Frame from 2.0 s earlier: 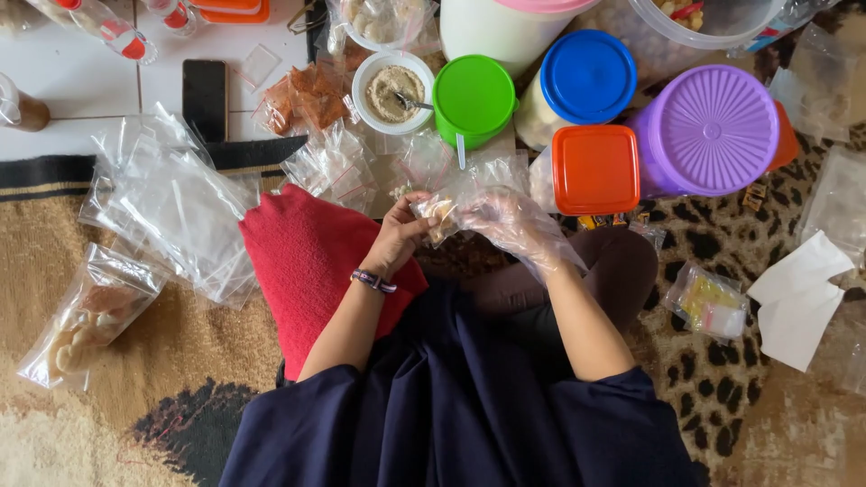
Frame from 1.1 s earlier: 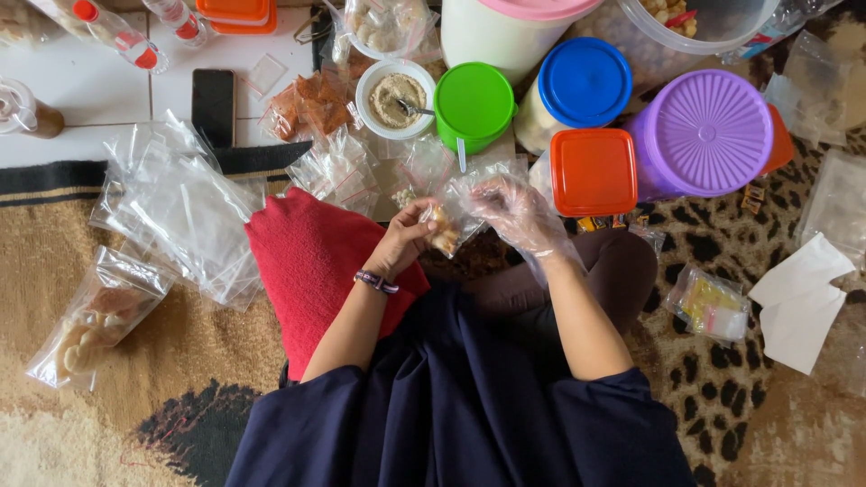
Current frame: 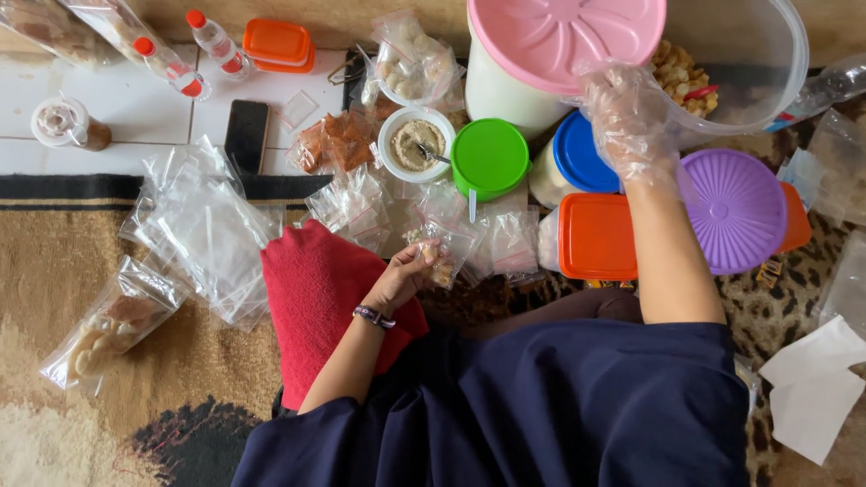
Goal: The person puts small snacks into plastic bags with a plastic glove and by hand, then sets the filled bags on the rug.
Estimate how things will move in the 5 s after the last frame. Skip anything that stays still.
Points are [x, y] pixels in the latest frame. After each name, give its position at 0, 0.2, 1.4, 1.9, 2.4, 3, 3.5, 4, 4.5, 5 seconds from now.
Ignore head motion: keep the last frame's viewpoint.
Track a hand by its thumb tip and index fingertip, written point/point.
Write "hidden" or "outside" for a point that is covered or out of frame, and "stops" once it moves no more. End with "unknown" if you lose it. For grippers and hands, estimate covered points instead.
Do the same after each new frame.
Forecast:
small clear bag of snacks: [440, 257] [439, 256] [436, 261] [451, 284] [452, 285] [452, 285] [454, 284] [456, 288] stops
round pink lid: [567, 32] [666, 37] [681, 136] stops
left hand: [432, 260]/[439, 242] [432, 259]/[440, 242] [426, 260]/[429, 230] [452, 274]/[454, 268] [445, 267]/[445, 271] [442, 263]/[444, 263] [440, 262]/[443, 262] [455, 271]/[452, 269] [453, 273]/[453, 273] [457, 279]/[455, 279]
right hand: [601, 101]/[588, 81] [708, 95]/[699, 76] [447, 269]/[454, 253] [459, 277]/[465, 268] [466, 271]/[467, 269] [467, 268]/[469, 268] [467, 266]/[471, 268] [466, 269]/[471, 268] [462, 273]/[468, 275] [454, 277]/[457, 272]

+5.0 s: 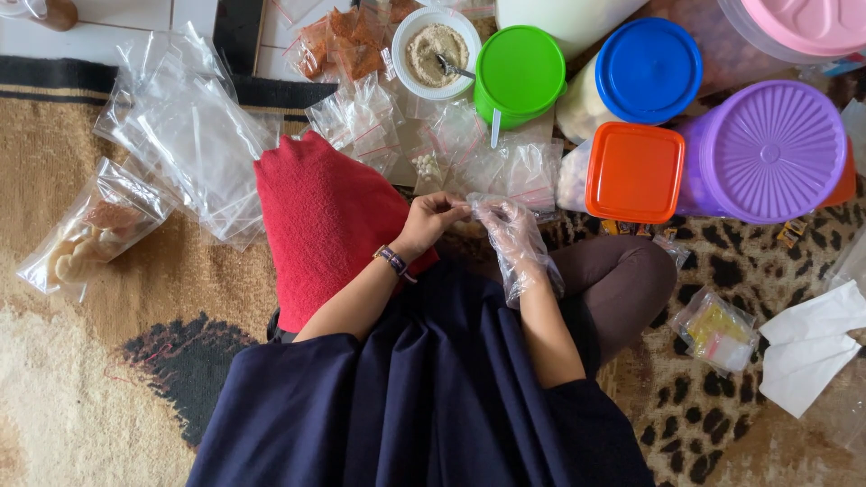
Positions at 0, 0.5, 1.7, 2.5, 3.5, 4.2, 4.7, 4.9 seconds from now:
small clear bag of snacks: [470, 221] [478, 208] [435, 191] stops
large clear bag of mixed snacks: [96, 230] [96, 230] [96, 230] [96, 230] [96, 230] [100, 224] [106, 233] [93, 257]
left hand: [470, 209]/[469, 209] [400, 142]/[403, 126] [349, 223]/[327, 179] [346, 313]/[278, 256] [292, 135]/[266, 101] [150, 248]/[57, 207] [143, 248]/[66, 236] [128, 235]/[55, 237]
right hand: [469, 205]/[472, 201] [495, 175]/[487, 184] [451, 200]/[469, 177] [478, 183]/[485, 171] [501, 185]/[506, 174] [489, 178]/[496, 173] [484, 186]/[492, 174] [462, 189]/[471, 177]

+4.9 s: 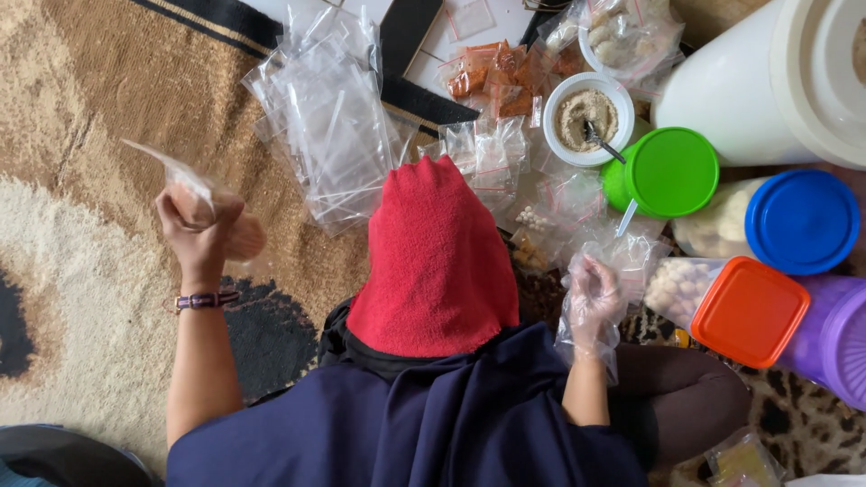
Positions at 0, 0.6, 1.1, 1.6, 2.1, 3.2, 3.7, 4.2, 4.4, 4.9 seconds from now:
large clear bag of mixed snacks: [210, 210] [424, 249] [346, 226] [124, 95] [162, 101] [190, 83] [169, 93] [350, 213] [389, 231] [424, 258]
left hand: [249, 201]/[186, 182] [439, 258]/[401, 158] [347, 260]/[283, 165] [160, 84]/[54, 94] [210, 99]/[119, 97] [226, 116]/[165, 85] [230, 114]/[188, 105] [306, 289]/[288, 227] [400, 309]/[415, 191] [427, 314]/[428, 185]
right hand: [572, 265]/[586, 257] [495, 225]/[440, 244] [396, 295]/[428, 194] [499, 280]/[542, 216] [506, 269]/[541, 210] [502, 260]/[536, 204] [484, 252]/[518, 189] [380, 267]/[413, 161] [396, 275]/[431, 171] [411, 283]/[444, 179]

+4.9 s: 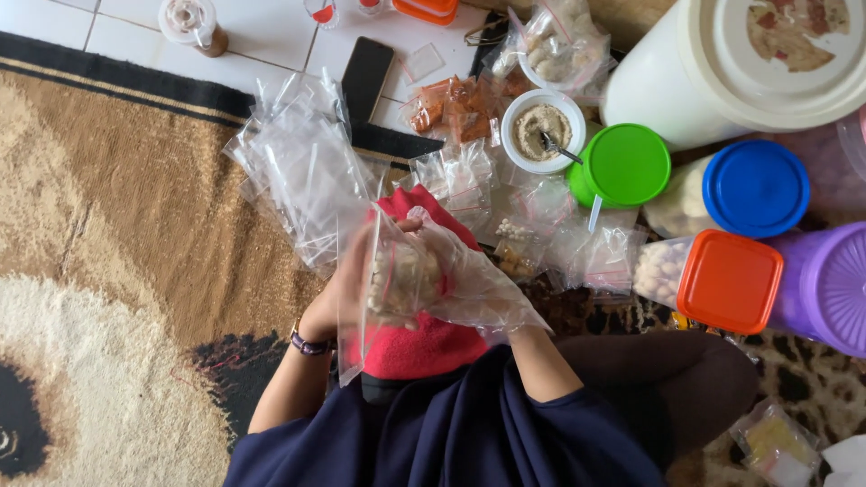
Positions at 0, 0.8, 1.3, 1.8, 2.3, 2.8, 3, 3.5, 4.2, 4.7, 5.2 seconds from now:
large clear bag of mixed snacks: [396, 279] [142, 169] [176, 167] [141, 172] [487, 264] [607, 279] [590, 275] [577, 283] [549, 263] [552, 290] [549, 296]
left hand: [409, 331]/[387, 212] [192, 161]/[106, 170] [224, 184]/[171, 181] [207, 192]/[179, 182] [443, 309]/[475, 285] [528, 244]/[541, 233] [512, 237]/[513, 215] [502, 234]/[508, 208] [521, 220]/[541, 219] [528, 267]/[515, 216] [538, 307]/[539, 247]
right hand: [387, 303]/[401, 203] [464, 285]/[482, 215] [471, 279]/[486, 215] [464, 279]/[476, 212] [530, 240]/[525, 171] [694, 294]/[692, 270] [667, 299]/[691, 286] [667, 288]/[656, 297] [558, 352]/[573, 340] [537, 379]/[579, 273] [543, 365]/[569, 279]

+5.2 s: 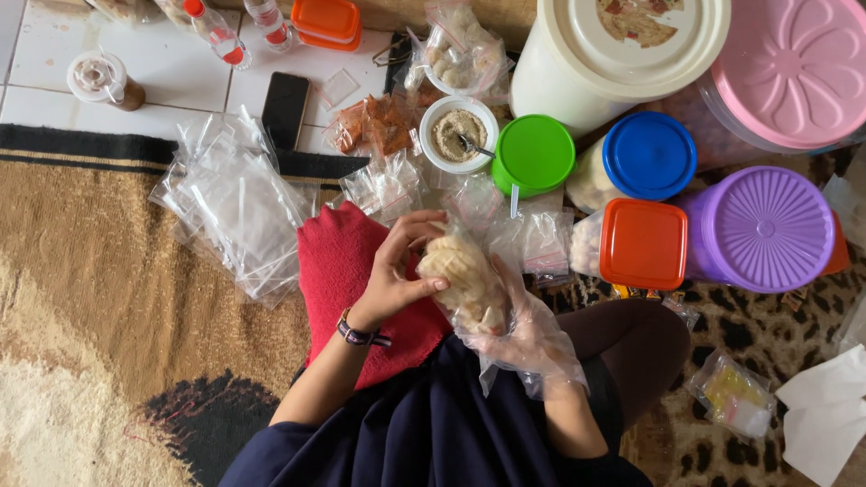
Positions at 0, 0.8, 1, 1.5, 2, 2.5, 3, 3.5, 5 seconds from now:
large clear bag of mixed snacks: [463, 279] [447, 270] [439, 267] [428, 234] [435, 243] [388, 229] [130, 240] [108, 225] [58, 227]
left hand: [447, 289]/[442, 233] [432, 264]/[415, 214] [429, 248]/[434, 238] [398, 202]/[429, 204] [423, 234]/[461, 229] [401, 230]/[386, 221] [93, 243]/[117, 224] [64, 243]/[120, 213] [117, 224]/outside
right hand: [472, 346]/[482, 260] [458, 334]/[475, 253] [455, 316]/[470, 242] [475, 297]/[471, 273] [464, 286]/[461, 273] [443, 282]/[453, 282] [377, 290]/[380, 268] [380, 288]/[378, 270] [375, 278]/[375, 261]

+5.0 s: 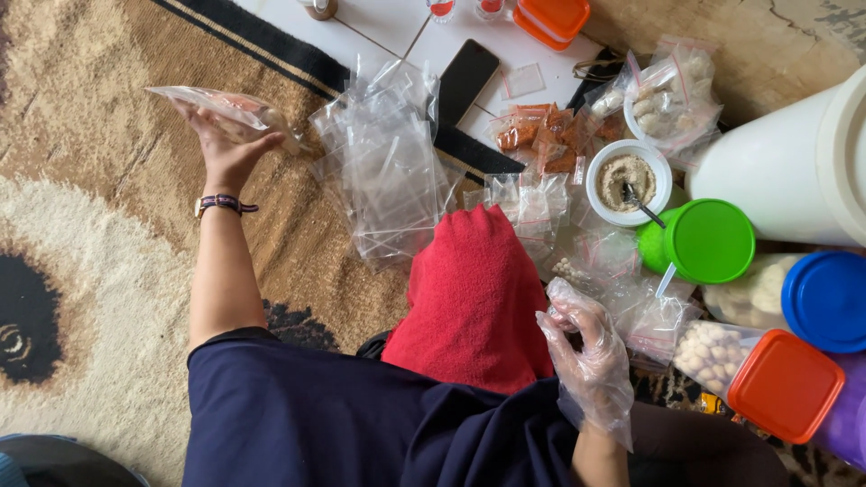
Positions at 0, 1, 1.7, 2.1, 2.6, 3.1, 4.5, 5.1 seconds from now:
large clear bag of mixed snacks: [227, 112] [210, 102] [488, 279] [522, 307] [556, 304] [607, 327] [231, 118] [233, 131]
left hand: [278, 132]/[176, 93] [239, 107]/[164, 97] [469, 333]/[482, 198] [497, 373]/[507, 204] [531, 371]/[538, 227] [582, 388]/[618, 309] [274, 123]/[202, 116] [301, 147]/[226, 148]
right hand: [543, 318]/[556, 304] [519, 303]/[551, 273] [483, 304]/[526, 229] [509, 328]/[568, 228] [539, 391]/[620, 258] [580, 347]/[605, 273] [574, 333]/[576, 271] [558, 326]/[558, 279]

